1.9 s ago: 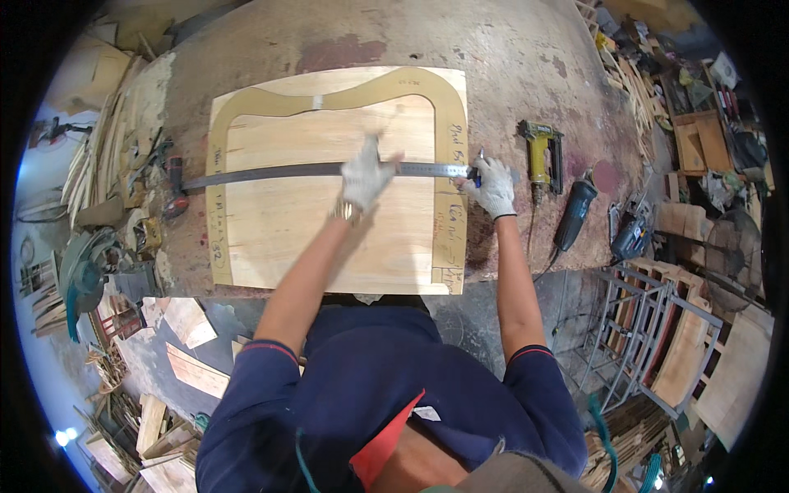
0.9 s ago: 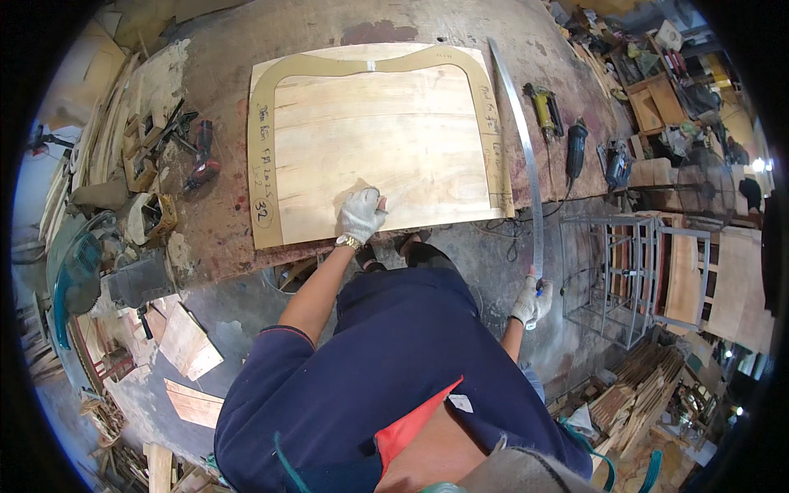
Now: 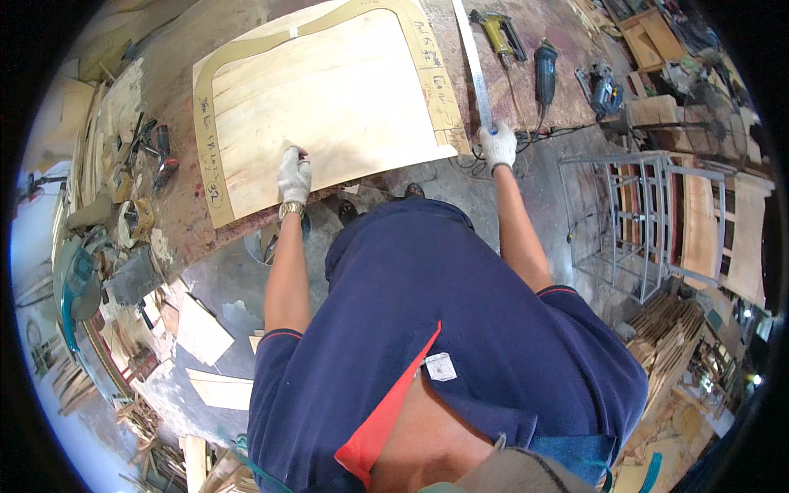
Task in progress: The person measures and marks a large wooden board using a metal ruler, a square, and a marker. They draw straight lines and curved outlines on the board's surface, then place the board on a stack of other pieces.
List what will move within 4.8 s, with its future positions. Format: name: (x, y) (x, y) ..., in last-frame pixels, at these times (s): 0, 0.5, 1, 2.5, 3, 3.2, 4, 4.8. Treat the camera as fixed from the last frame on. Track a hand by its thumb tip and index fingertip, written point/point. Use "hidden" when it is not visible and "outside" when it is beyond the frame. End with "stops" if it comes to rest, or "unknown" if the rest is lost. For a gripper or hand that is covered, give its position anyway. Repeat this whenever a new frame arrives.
long steel ruler: (472, 55) (469, 31) stops
blue marker pen: (493, 129) (492, 120) hidden (477, 229) (476, 282) (478, 284) (497, 232) hidden
left hand: (303, 158)/(302, 153) (300, 204)/(300, 210) (249, 209)/(242, 224) (313, 145)/(312, 137) (377, 196)/(376, 184) (388, 198)/(388, 191) (333, 192)/(334, 190) (190, 179)/(191, 188)
right hand: (481, 127)/(491, 128) (482, 115)/(490, 115) (442, 119)/(465, 108) (471, 221)/(475, 226) (466, 277)/(468, 288) (468, 277)/(468, 287) (489, 231)/(494, 238) (465, 133)/(489, 129)

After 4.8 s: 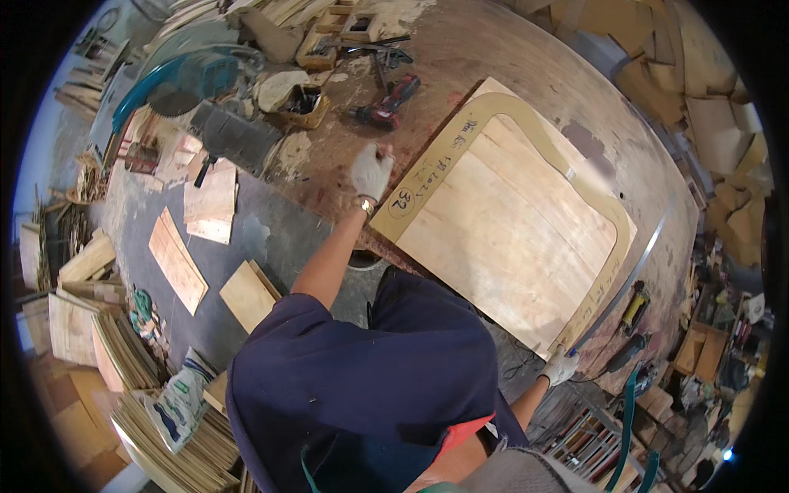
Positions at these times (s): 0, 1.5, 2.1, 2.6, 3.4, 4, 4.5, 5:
combination square with green head: hidden (565, 347) (424, 445) (411, 453) (397, 411) (409, 455) (402, 478) (418, 444)
blue marker pen: hidden (519, 370) (406, 444) (387, 460) (399, 430) (400, 449) (394, 483) (425, 469)
left hand: (394, 150)/(383, 153) (535, 343)/(538, 333) (428, 445)/(442, 440) (405, 447)/(401, 436) (409, 429)/(403, 424) (412, 442)/(412, 430) (399, 450)/(404, 438) (400, 429)/(413, 411)
right hand: (563, 343)/(574, 353) (521, 361)/(540, 363) (414, 442)/(398, 431) (394, 454)/(403, 457) (392, 431)/(399, 437) (397, 444)/(392, 435) (394, 466)/(393, 467) (414, 452)/(409, 455)

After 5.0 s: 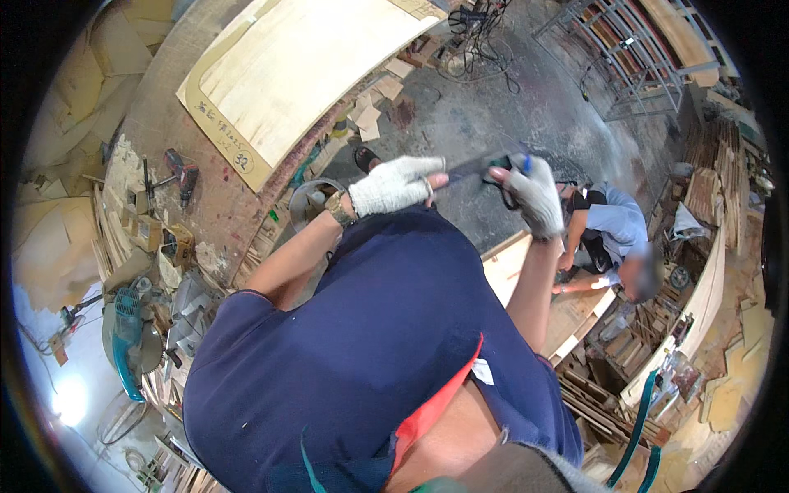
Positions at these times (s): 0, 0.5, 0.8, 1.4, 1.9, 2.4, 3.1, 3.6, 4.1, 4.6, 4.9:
combination square with green head: (483, 166) (385, 102) (344, 67) (287, 60) (276, 63) (274, 64) (270, 62) (269, 63) (269, 63) (271, 65) (273, 73)
blue marker pen: (526, 164) (409, 84) (361, 52) (301, 33) (281, 34) (278, 35) (276, 35) (274, 36) (273, 36) (273, 44) (274, 54)
left hand: (445, 182)/(442, 168) (368, 115)/(368, 133) (333, 84)/(342, 93) (288, 71)/(300, 86) (279, 68)/(294, 84) (273, 69)/(292, 86) (267, 67)/(289, 84) (268, 69)/(289, 84) (268, 69)/(289, 84) (269, 72)/(291, 86) (274, 79)/(295, 94)
right hand: (492, 172)/(503, 183) (384, 106)/(395, 109) (339, 77)/(362, 75) (292, 63)/(305, 59) (281, 61)/(292, 61) (281, 61)/(291, 63) (282, 61)/(286, 61) (280, 61)/(288, 60) (281, 61)/(286, 61) (281, 65)/(288, 64) (283, 71)/(294, 69)

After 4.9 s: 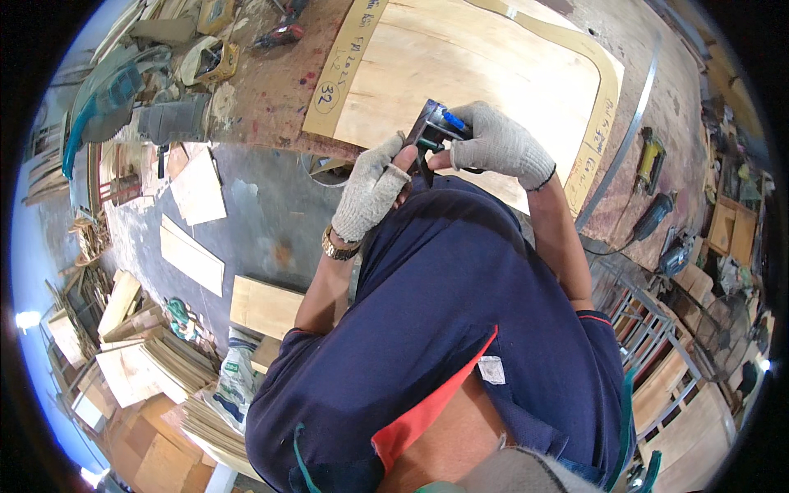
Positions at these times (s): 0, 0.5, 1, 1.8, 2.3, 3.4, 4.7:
combination square with green head: (428, 131) (410, 149) (404, 151) (372, 151) (353, 144) (354, 144) (385, 157)
blue marker pen: (454, 121) (440, 137) (434, 138) (432, 110) (386, 112) (366, 118) (407, 135)
left hand: (417, 148)/(413, 163) (401, 170)/(399, 167) (396, 171)/(394, 182) (360, 156)/(354, 158) (346, 153)/(337, 148) (346, 153)/(341, 151) (382, 163)/(374, 166)
right hand: (430, 157)/(443, 150) (415, 172)/(430, 170) (410, 178)/(424, 170) (409, 120)/(431, 124) (384, 101)/(380, 115) (363, 125)/(363, 121) (403, 141)/(401, 137)

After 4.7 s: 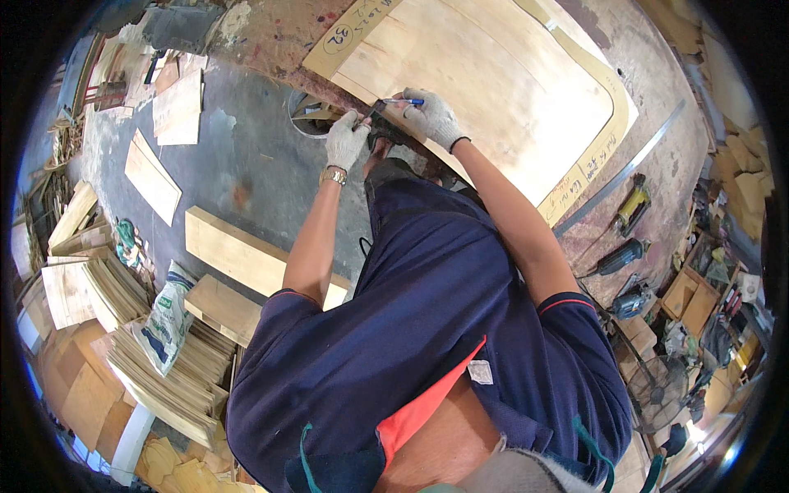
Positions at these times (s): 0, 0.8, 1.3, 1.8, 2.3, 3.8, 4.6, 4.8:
combination square with green head: (375, 117) (392, 129) (404, 140) (422, 156) (442, 172) (495, 199) stops
blue marker pen: (404, 101) (426, 117) (441, 130) (460, 148) (478, 164) (525, 194) stops
left hand: (369, 121)/(360, 123) (386, 134)/(377, 134) (400, 143)/(389, 143) (418, 158)/(406, 157) (438, 175)/(427, 174) (489, 203)/(476, 203) (490, 207)/(477, 208) (493, 207)/(479, 208)
right hand: (399, 105)/(398, 101) (420, 121)/(417, 116) (436, 133)/(431, 128) (456, 153)/(451, 145) (475, 169)/(470, 163) (523, 200)/(518, 191) stops

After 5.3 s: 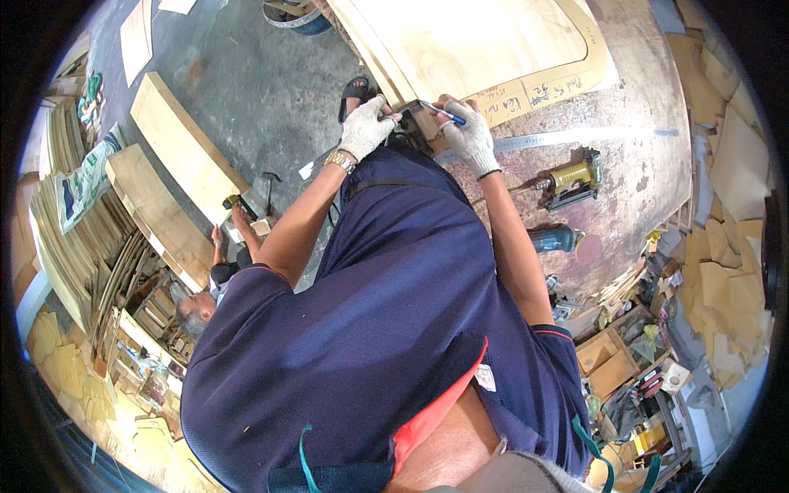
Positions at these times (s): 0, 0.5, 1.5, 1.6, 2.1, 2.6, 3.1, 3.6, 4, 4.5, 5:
combination square with green head: (412, 117) (415, 123) (417, 132) (417, 131) (403, 118) (383, 63) (406, 20) (372, 120) (379, 129) (387, 120) (390, 121)
blue marker pen: (445, 113) (448, 120) (454, 131) (454, 131) (503, 130) (485, 146) (510, 168) (367, 153) hidden hidden hidden
U-shaped cardboard template: (594, 52) (594, 52) (594, 52) (594, 52) (594, 52) (594, 52) outside stops
left hand: (399, 118)/(383, 116) (402, 125)/(386, 124) (408, 135)/(393, 133) (408, 136)/(393, 134) (389, 115)/(376, 112) (377, 63)/(369, 61) (410, 15)/(404, 16) (370, 118)/(377, 125) (401, 118)/(427, 115) (423, 105)/(462, 91) (424, 105)/(463, 90)
right hand: (438, 118)/(436, 108) (443, 125)/(438, 119) (448, 136)/(443, 127) (448, 137)/(443, 128) (479, 127)/(490, 122) (461, 138)/(483, 137) (479, 151)/(498, 163) (360, 136)/(362, 139) (358, 150)/(353, 142) (365, 135)/(364, 125) (367, 138)/(364, 127)

